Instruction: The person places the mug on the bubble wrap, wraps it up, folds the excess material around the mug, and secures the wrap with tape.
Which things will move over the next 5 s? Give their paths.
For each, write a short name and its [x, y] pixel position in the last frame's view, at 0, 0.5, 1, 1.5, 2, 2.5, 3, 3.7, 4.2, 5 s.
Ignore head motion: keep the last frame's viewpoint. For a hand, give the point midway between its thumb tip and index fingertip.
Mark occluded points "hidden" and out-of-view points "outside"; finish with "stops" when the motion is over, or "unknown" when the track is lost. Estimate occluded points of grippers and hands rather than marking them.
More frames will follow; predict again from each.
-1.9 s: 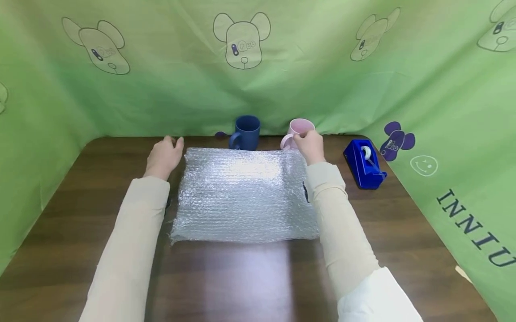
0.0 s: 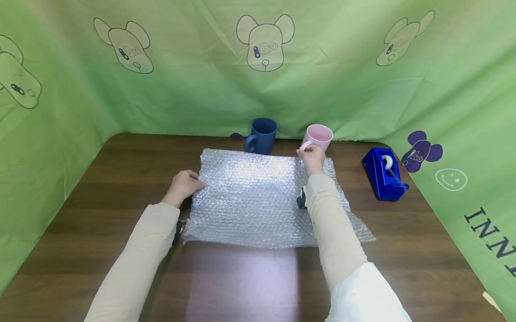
pink mug: [318, 139] [319, 137] [322, 129] [322, 127] [302, 150] [282, 170] [278, 178] [276, 181] stops
right hand: [304, 150] [306, 148] [310, 140] [311, 140] [292, 170] [267, 193] [262, 199] [260, 205] [268, 209] [365, 219]

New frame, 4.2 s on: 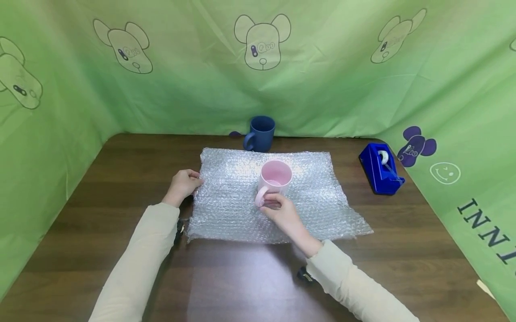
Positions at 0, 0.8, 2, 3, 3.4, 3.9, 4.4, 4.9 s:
bubble wrap sheet: [271, 193] [269, 193] [264, 193] [257, 192] stops
left hand: [204, 179] [204, 179] [204, 176] [204, 175] [204, 176] [205, 175] [208, 169] [215, 157]
right hand: [268, 206] [363, 214] [332, 167] [294, 181] [287, 185] [283, 185] [282, 186] [284, 190]

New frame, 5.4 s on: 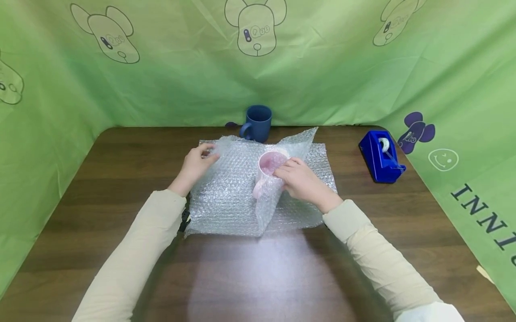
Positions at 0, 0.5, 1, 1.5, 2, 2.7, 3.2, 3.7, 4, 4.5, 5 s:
bubble wrap sheet: [254, 183] [256, 183] [261, 183] [266, 183] stops
left hand: [221, 150] [237, 148] [259, 152] [274, 150] [273, 156] [270, 160] stops
right hand: [285, 184] [286, 184] [286, 184] [286, 183] [283, 182] [285, 182] [286, 176] [285, 177] [307, 149] [312, 151] [307, 146]

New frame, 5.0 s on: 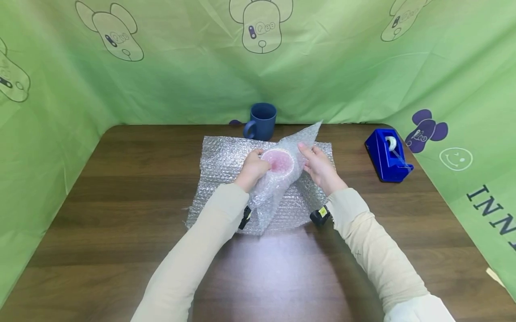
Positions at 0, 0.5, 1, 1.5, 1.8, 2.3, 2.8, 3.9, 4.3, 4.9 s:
right hand: [311, 144] [305, 146] [301, 150] [301, 158] [301, 148] unknown

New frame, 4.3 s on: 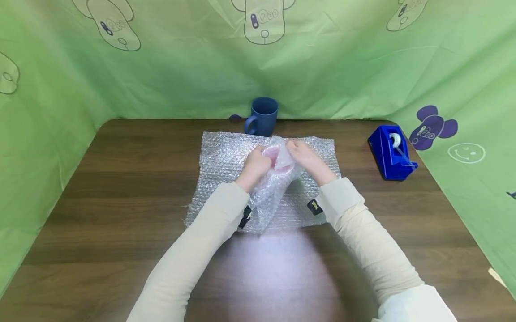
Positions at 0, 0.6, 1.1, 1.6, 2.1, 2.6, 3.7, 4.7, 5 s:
left hand: [271, 154] [274, 150] [271, 150] [242, 180] [233, 196] [236, 195] [248, 174] [265, 157] [267, 154]

